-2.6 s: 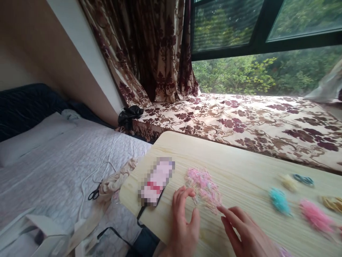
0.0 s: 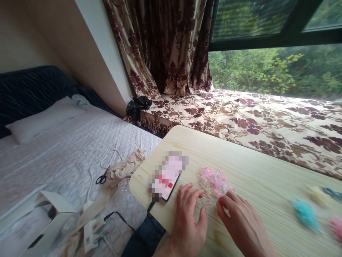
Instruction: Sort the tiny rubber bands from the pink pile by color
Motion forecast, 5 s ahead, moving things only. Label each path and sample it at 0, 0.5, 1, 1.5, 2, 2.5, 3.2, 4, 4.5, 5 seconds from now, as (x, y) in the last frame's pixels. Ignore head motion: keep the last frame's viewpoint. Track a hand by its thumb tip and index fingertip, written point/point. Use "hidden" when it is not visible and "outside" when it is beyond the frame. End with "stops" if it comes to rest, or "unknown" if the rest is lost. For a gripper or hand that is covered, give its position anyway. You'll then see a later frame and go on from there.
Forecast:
tiny pink rubber band: (219, 202) (234, 203) hidden hidden hidden hidden hidden hidden hidden hidden
tiny pale yellow rubber band: hidden hidden hidden hidden hidden (220, 221) (222, 213) (312, 223) (330, 197) hidden
left hand: (198, 209)/(204, 193) (198, 207)/(204, 193) (199, 206)/(204, 195) (199, 206)/(206, 197) (201, 209)/(210, 197) (197, 213)/(210, 211) (198, 211)/(209, 207) (198, 206)/(207, 205) (195, 205)/(204, 202) (199, 209)/(210, 205)
right hand: (219, 200)/(221, 211) (233, 202)/(234, 214) unknown

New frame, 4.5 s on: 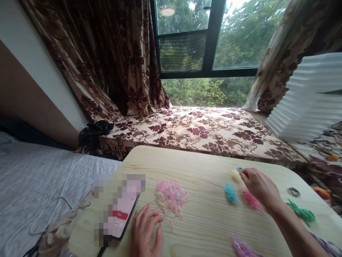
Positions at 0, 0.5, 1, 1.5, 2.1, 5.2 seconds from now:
left hand: (153, 225)/(161, 218) (153, 228)/(163, 218) (154, 229)/(162, 218) (153, 228)/(161, 217) (153, 229)/(162, 219) (155, 230)/(168, 227)
right hand: (237, 173)/(242, 174) (217, 209)/(219, 208) (181, 214)/(181, 219) (178, 217)/(178, 221) (178, 217)/(181, 226) (190, 224)/(183, 216)

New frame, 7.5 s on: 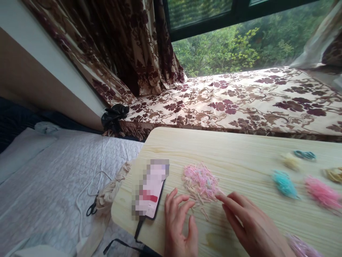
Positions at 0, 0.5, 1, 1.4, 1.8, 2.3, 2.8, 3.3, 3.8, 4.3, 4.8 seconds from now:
tiny turquoise rubber band: hidden hidden (211, 182) (212, 182) (218, 187) (220, 193) (253, 202) (298, 186) (298, 200) hidden hidden
right hand: (223, 204)/(211, 195) (212, 183)/(209, 182) (212, 181)/(212, 185) (214, 181)/(213, 186) (221, 187)/(217, 190) (222, 197)/(219, 196) (256, 203)/(253, 206) (301, 185)/(292, 184) (322, 219)/(296, 200) outside/(311, 171) outside

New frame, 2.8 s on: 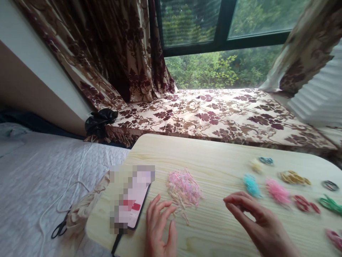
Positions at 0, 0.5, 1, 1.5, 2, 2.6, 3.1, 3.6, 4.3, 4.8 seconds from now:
tiny turquoise rubber band: (224, 201) (260, 186) (262, 200) hidden hidden hidden hidden hidden hidden hidden
left hand: (167, 219)/(175, 208) (168, 218)/(175, 208) (168, 217)/(175, 208) (168, 217)/(175, 209) (170, 218)/(176, 209) (168, 221)/(177, 209) (167, 221)/(176, 209) (165, 219)/(169, 203) (162, 220)/(161, 201) (160, 220)/(160, 200)
right hand: (227, 202)/(225, 205) (262, 186)/(257, 185) (278, 214)/(261, 200) (297, 189)/(271, 174) (319, 197)/(288, 173) (217, 227)/(192, 207) (214, 216)/(195, 200) (208, 221)/(190, 210) (185, 227)/(173, 225) (190, 239)/(175, 238)

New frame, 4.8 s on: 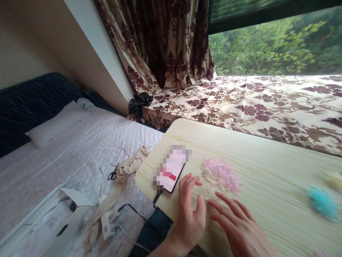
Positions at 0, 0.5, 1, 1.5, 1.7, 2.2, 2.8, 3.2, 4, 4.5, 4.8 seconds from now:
tiny pale yellow rubber band: hidden (240, 225) (233, 217) (329, 234) outside outside hidden hidden hidden hidden hidden
left hand: (196, 196)/(199, 179) (201, 198)/(208, 186) (201, 198)/(211, 188) (202, 197)/(209, 188) (202, 197)/(208, 189) (202, 197)/(208, 189) (205, 198)/(212, 191) stops
right hand: (226, 224)/(209, 216) (244, 228)/(239, 219) (234, 219)/(233, 223) (335, 240)/(325, 241) outside (336, 186)/(339, 179) outside (275, 236)/(261, 221) (242, 213)/(227, 197) (243, 209)/(226, 196) (248, 226)/(231, 212)

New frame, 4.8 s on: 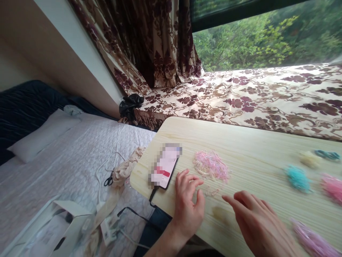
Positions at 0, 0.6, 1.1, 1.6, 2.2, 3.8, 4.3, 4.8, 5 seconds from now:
right hand: (236, 208)/(221, 198) (234, 192)/(216, 179) (239, 195)/(219, 184) (243, 194)/(225, 184) (242, 193)/(225, 185) (238, 210)/(226, 207) stops

